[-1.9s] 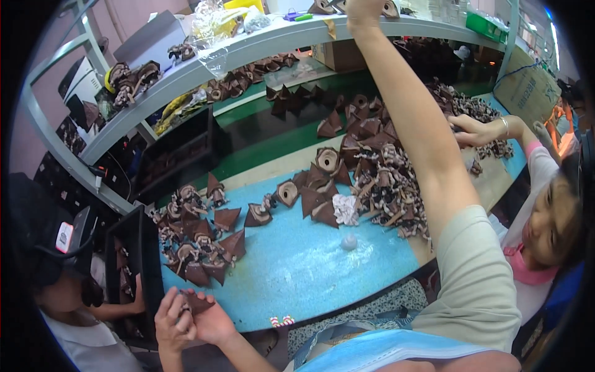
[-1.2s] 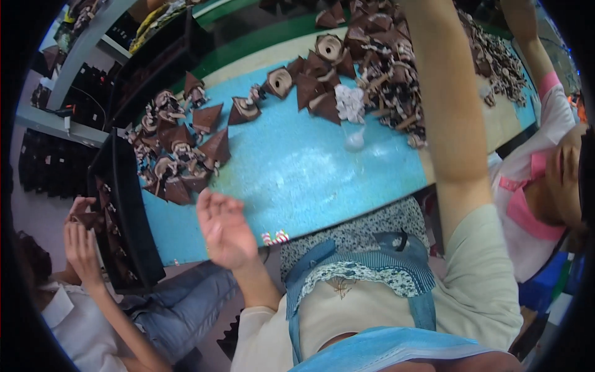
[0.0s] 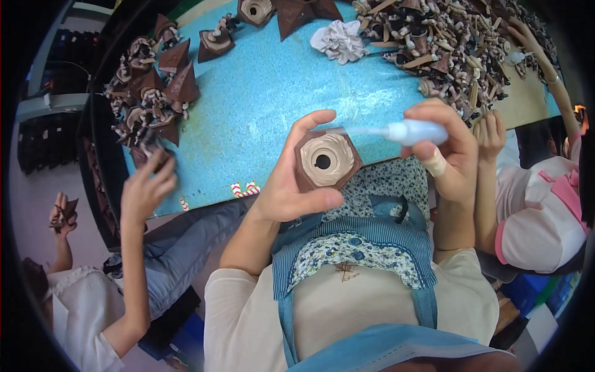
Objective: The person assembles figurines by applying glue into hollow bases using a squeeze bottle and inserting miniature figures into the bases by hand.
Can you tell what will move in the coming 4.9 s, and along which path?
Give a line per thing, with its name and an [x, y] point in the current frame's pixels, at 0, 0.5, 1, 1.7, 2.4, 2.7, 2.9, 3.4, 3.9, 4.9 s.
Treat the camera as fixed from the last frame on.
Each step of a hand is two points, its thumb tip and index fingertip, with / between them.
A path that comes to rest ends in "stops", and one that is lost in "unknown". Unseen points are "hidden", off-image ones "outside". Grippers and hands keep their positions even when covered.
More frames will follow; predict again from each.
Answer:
translucent glue squeeze bottle: [418, 132] [399, 176] [395, 181] [402, 120] [304, 69] stops
brown hollow pointed base: [327, 160] [324, 170] [328, 172] [303, 161] [272, 149] [314, 143] [316, 146] [286, 142] [333, 154] [322, 183]
miniature figure with paddle: hidden hidden hidden hidden [425, 89] [427, 94] [408, 111] [401, 122] [398, 156] [375, 165]
left hand: [340, 192]/[324, 115] [349, 215]/[339, 140] [352, 216]/[344, 142] [338, 192]/[302, 132] [304, 162]/[243, 130] [354, 157]/[290, 130] [361, 155]/[292, 137] [342, 144]/[261, 141] [373, 191]/[337, 125] [365, 190]/[334, 151]
right hand: [416, 145]/[411, 114] [384, 203]/[400, 160] [397, 193]/[393, 163] [400, 137]/[396, 100] [409, 89]/[414, 68] [430, 103]/[436, 89] [406, 122]/[412, 110] [395, 123]/[412, 90] [397, 161]/[395, 131] [376, 177]/[376, 150]

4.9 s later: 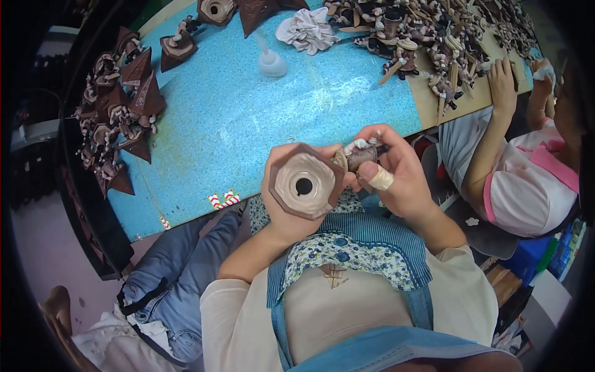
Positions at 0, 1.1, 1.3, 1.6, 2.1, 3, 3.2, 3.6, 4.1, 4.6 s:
translucent glue squeeze bottle: [271, 63] [271, 63] [271, 63] [271, 63] [271, 63] [386, 73] [394, 91] [408, 124] [399, 165] [409, 170]
brown hollow pointed base: [305, 182] [349, 171] [352, 180] [348, 172] [308, 173] [153, 156] stops
brown hollow pointed base: [217, 9] [217, 9] [217, 9] [217, 9] [217, 9] [241, 35] [277, 126] [292, 144] [324, 162] [335, 164]
miniature figure with paddle: [360, 156] [367, 184] [370, 187] [364, 168] [322, 158] [186, 150] [164, 149] stops
left hand: [352, 184]/[314, 147] [378, 193]/[347, 141] [382, 202]/[356, 147] [379, 207]/[359, 143] [321, 207]/[307, 140] [243, 42]/[218, 42] [289, 130]/[267, 111] [332, 176]/[296, 116] [358, 200]/[332, 132] [365, 201]/[341, 136]
right hand: [362, 169]/[359, 140] [366, 189]/[368, 173] [368, 195]/[369, 177] [363, 186]/[350, 155] [365, 145]/[327, 120] [372, 86]/[369, 54] [383, 103]/[385, 71] [400, 137]/[403, 106] [389, 189]/[401, 151] [401, 190]/[412, 159]

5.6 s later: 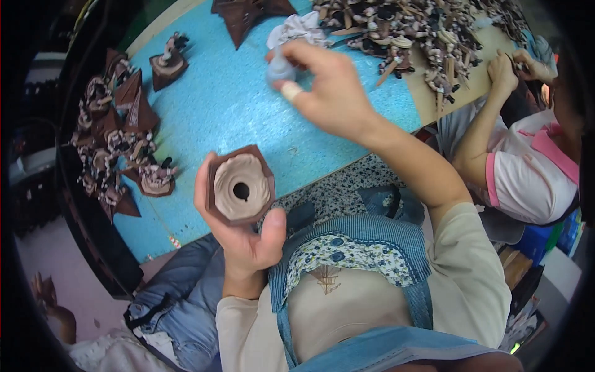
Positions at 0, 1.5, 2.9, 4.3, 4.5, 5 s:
brown hollow pointed base: [241, 186] [266, 165] [348, 170] [345, 177] [339, 173] [144, 138]
miniature figure with paddle: [398, 59] [357, 143] [360, 198] [370, 178] [363, 164] [162, 113]
left hand: [282, 206]/[203, 160] [299, 193]/[258, 135] [374, 173]/[343, 141] [380, 208]/[362, 142] [371, 202]/[355, 140] [184, 134]/[137, 108]
right hand: [282, 90]/[274, 60] [363, 144]/[359, 117] [363, 198]/[362, 179] [388, 188]/[368, 156] [369, 176]/[363, 134] [289, 90]/[281, 57]

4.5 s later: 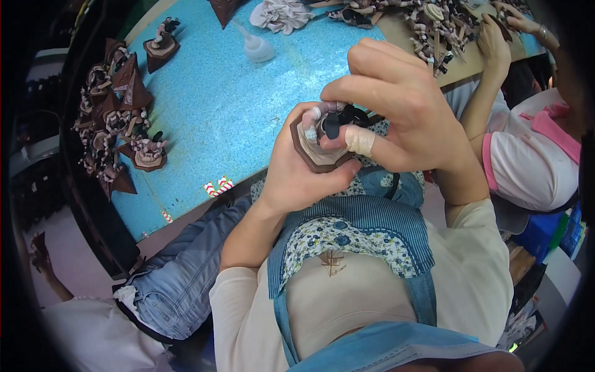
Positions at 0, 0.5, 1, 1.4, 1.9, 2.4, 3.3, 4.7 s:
translucent glue squeeze bottle: [258, 49] [266, 51] [359, 50] [399, 74] [366, 136] [362, 146] [271, 55] [265, 53]
brown hollow pointed base: [321, 141] [140, 111] stops
brown hollow pointed base: [224, 9] [224, 9] [223, 25] [289, 123] [293, 149] [297, 149] [223, 143] [260, 115]
miniature figure with paddle: [335, 124] [158, 87] stops
left hand: [356, 173]/[338, 109] [174, 107]/[131, 83] [243, 34]/[213, 8] [290, 163]/[297, 94] [327, 193]/[302, 115] [335, 188]/[308, 118] [256, 166]/[190, 118] [307, 133]/[228, 102]
right hand: [345, 139]/[338, 95] [275, 65]/[267, 34] [355, 58]/[342, 30] [394, 93]/[388, 57] [373, 151]/[361, 116] [363, 165]/[364, 130] [282, 65]/[270, 43] [366, 77]/[353, 47]

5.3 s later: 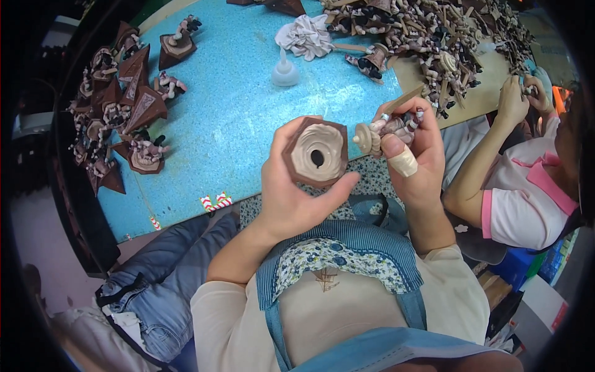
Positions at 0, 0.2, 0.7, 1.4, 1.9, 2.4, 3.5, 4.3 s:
translucent glue squeeze bottle: [284, 73] [284, 73] [284, 73] [284, 73] [284, 73] [328, 77] [376, 180] [380, 188]
brown hollow pointed base: [316, 153] [333, 150] [335, 158] [333, 168] [232, 157] [94, 103] stops
brown hollow pointed base: [288, 7] [288, 7] [288, 7] [288, 7] [288, 7] [288, 7] [308, 178] [315, 181]
miniature figure with paddle: [388, 130] [378, 152] [354, 171] [352, 158] [250, 134] hidden hidden hidden
left hand: [357, 183]/[315, 120] [369, 175]/[327, 119] [357, 168]/[329, 132] [359, 209]/[350, 133] [264, 177]/[215, 112] [271, 4]/outside [332, 223]/[316, 151] [340, 224]/[324, 155]
right hand: [384, 142]/[390, 106] [360, 164]/[374, 119] [333, 179]/[350, 146] [387, 176]/[349, 120] [326, 123]/[327, 73] [324, 87]/[326, 63] [373, 195]/[378, 162] [376, 198]/[384, 174]

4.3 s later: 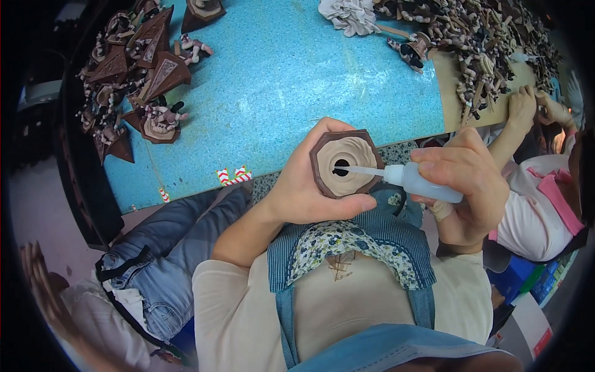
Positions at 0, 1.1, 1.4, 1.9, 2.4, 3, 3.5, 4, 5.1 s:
translucent glue squeeze bottle: [425, 181] [310, 45] [310, 45] [310, 45] [310, 45] [310, 45] [310, 45] [310, 45] [306, 48]
brown hollow pointed base: [346, 165] [283, 122] [292, 127] [266, 129] [264, 105] [315, 163] [344, 159] [349, 182] [198, 21]
miniature figure with paddle: [412, 50] [415, 52] [411, 87] [404, 97] [388, 108] [387, 142] [363, 155] [344, 193] [174, 42]
left hand: [370, 213]/[359, 139] [306, 150]/[242, 92] [324, 133]/[255, 116] [314, 106]/[214, 146] [304, 143]/[240, 80] [367, 177]/[327, 116] [365, 199]/[354, 128] [369, 213]/[362, 149] [134, 82]/[171, 38]
right hand: [413, 191]/[427, 167] [407, 62]/[411, 37] [410, 97]/[416, 86] [394, 109]/[421, 78] [396, 124]/[387, 84] [386, 158]/[375, 125] [372, 176]/[370, 150] [356, 206]/[355, 179] [316, 66]/[308, 35]

